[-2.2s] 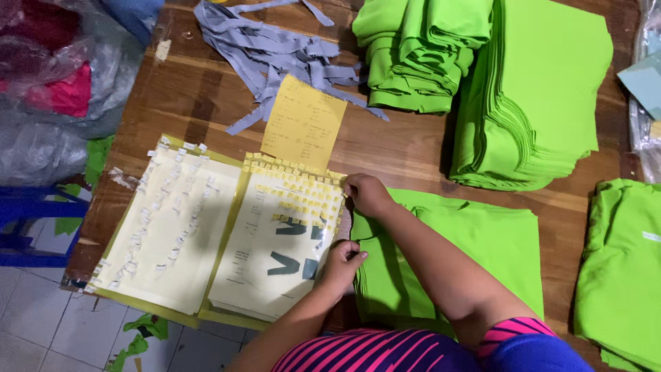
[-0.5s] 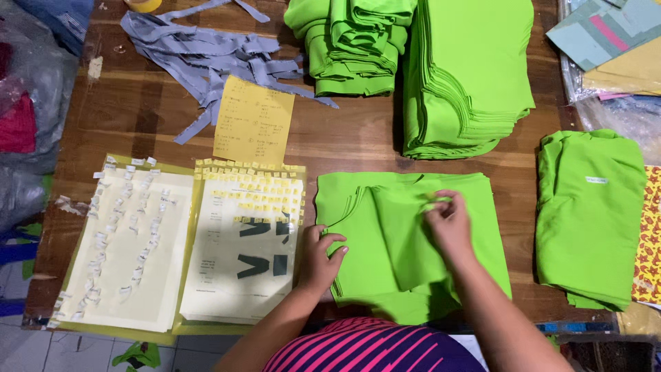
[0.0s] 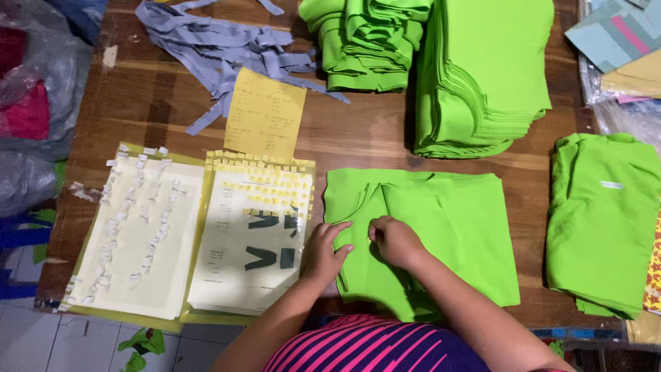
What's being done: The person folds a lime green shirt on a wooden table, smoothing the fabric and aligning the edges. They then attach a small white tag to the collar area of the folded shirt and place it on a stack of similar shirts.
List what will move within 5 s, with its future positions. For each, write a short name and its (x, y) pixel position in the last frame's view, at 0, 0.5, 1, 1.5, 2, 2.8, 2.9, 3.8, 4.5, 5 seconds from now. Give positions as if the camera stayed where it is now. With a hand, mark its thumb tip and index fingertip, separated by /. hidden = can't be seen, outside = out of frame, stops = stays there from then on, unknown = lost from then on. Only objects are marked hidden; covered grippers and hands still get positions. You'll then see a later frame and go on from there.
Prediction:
lime green fabric panel: (367, 258) (367, 258) (367, 258) (367, 258) (369, 245) (417, 235) (425, 233) (429, 227) stops
left hand: (351, 252)/(350, 226) (348, 252)/(347, 228) (349, 253)/(343, 231) (349, 252)/(345, 226) (345, 241)/(345, 237) (341, 238)/(334, 234) (341, 236)/(333, 232) (339, 236)/(333, 232) (338, 235)/(332, 232) (353, 242)/(350, 237)
right hand: (375, 242)/(373, 243) (364, 220)/(364, 215) (311, 187)/(306, 185) (315, 192)/(316, 191) (352, 249)/(365, 222) (424, 222)/(434, 202) (451, 214)/(463, 191) (341, 206)/(340, 202) (312, 188)/(311, 185) (356, 250)/(373, 223)

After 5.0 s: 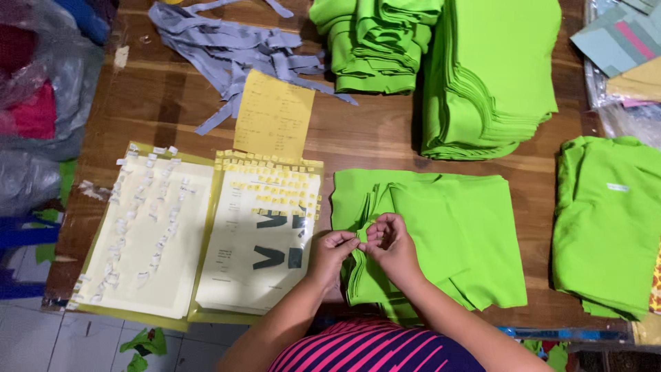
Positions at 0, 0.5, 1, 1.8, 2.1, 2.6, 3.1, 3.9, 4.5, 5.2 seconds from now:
lime green fabric panel: (374, 248) (381, 247) (384, 248) (394, 245) (432, 236) (433, 229) stops
left hand: (359, 243)/(357, 237) (372, 245)/(373, 241) (375, 248)/(375, 244) (372, 244)/(355, 233) (354, 244)/(338, 229) (352, 254)/(351, 243) (350, 254)/(348, 240) (349, 257)/(346, 239) (361, 249)/(354, 239) (367, 245)/(368, 241)
right hand: (362, 251)/(379, 224) (371, 253)/(392, 225) (378, 247)/(390, 222) (385, 245)/(393, 220) (468, 209)/(479, 188) (377, 246)/(377, 244) (331, 200)/(328, 194) (310, 187)/(305, 187) (360, 244)/(365, 225) (373, 250)/(383, 223)

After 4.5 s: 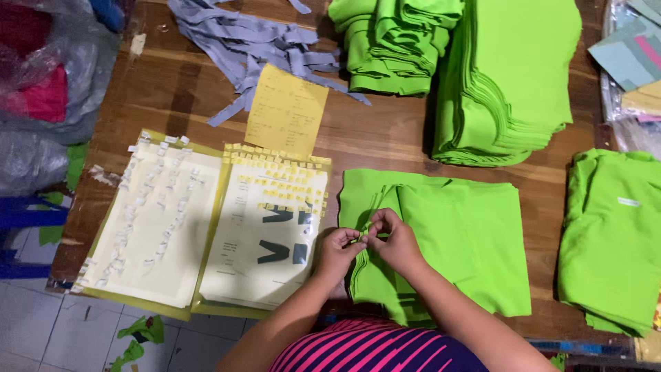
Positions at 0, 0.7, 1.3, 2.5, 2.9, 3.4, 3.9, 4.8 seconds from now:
lime green fabric panel: (380, 250) (386, 251) (389, 250) (440, 234) stops
small yellow sticker: hidden hidden hidden hidden hidden hidden (316, 160) (377, 233)
left hand: (367, 249)/(361, 239) (374, 246)/(375, 242) (380, 250)/(380, 245) (362, 245)/(351, 236) (359, 241)/(349, 233) (361, 244)/(351, 238) (358, 246)/(350, 245) (362, 248)/(361, 244)
right hand: (367, 244)/(372, 226) (379, 251)/(391, 225) (381, 248)/(395, 223) (386, 253)/(384, 250) (382, 248)/(381, 243) (359, 225)/(362, 217) (321, 175)/(314, 174) (368, 255)/(378, 234)

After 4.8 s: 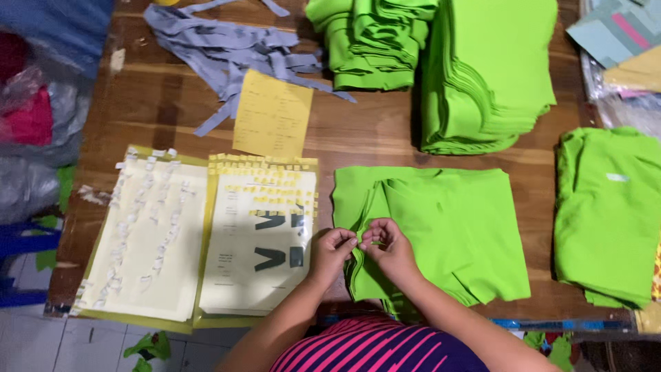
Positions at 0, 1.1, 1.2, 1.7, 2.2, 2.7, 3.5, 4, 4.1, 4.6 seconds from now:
lime green fabric panel: (376, 250) (383, 253) (383, 252) (383, 252) (384, 252) (387, 249) (430, 231) (420, 237) (421, 235) (424, 248)
small yellow sticker: (370, 229) (386, 222) (386, 222) (386, 224) (386, 222) (384, 216) hidden hidden hidden hidden
left hand: (355, 245)/(355, 241) (378, 247)/(373, 242) (376, 245)/(372, 242) (373, 246)/(368, 243) (368, 246)/(362, 250) (364, 251)/(368, 245) (351, 252)/(341, 236) (362, 251)/(356, 244) (364, 261)/(354, 243) (364, 258)/(353, 231)
right hand: (363, 251)/(371, 230) (382, 241)/(391, 226) (381, 242)/(391, 226) (383, 241)/(390, 228) (385, 240)/(391, 226) (378, 241)/(389, 221) (452, 213)/(465, 196) (405, 223)/(404, 196) (433, 215)/(434, 191) (401, 241)/(393, 209)

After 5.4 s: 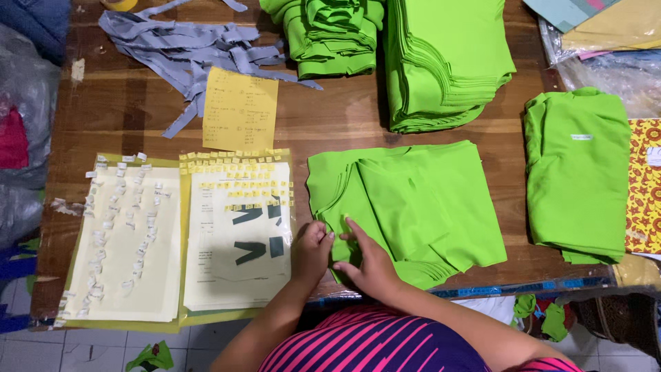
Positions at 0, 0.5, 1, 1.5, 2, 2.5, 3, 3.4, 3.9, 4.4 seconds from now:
lime green fabric panel: (356, 227) (366, 220) (406, 203) stops
left hand: (333, 239)/(329, 240) (339, 243)/(340, 244) (352, 259)/(355, 232) (337, 245)/(316, 214) (332, 239)/(320, 224) (341, 231)/(340, 226) (345, 224)/(343, 221) (354, 231)/(349, 226) (351, 231)/(348, 228) (348, 229)/(346, 227)
right hand: (337, 272)/(349, 222) (382, 225)/(393, 197) (445, 204)/(464, 183) (362, 224)/(354, 227) (358, 217)/(363, 213) (348, 229)/(348, 223) (349, 230)/(349, 227) (359, 222)/(358, 222) stops

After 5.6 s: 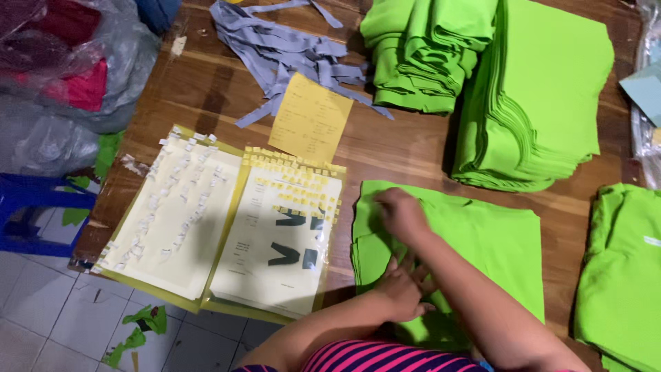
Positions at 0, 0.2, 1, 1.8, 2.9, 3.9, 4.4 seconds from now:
lime green fabric panel: (377, 258) (377, 258) (377, 258) (377, 258) (384, 270) (396, 267) (438, 260)
left hand: (432, 314)/(444, 284) (428, 306)/(444, 278) (422, 301)/(442, 277) (417, 330)/(416, 310) (367, 263)/(370, 251) (360, 253)/(358, 251) (388, 273)/(398, 262)
right hand: (385, 213)/(374, 204) (336, 203)/(323, 199) (337, 193)/(331, 197) (390, 252)/(392, 250) (380, 256)/(377, 251) (401, 254)/(401, 255) (445, 241)/(446, 238)

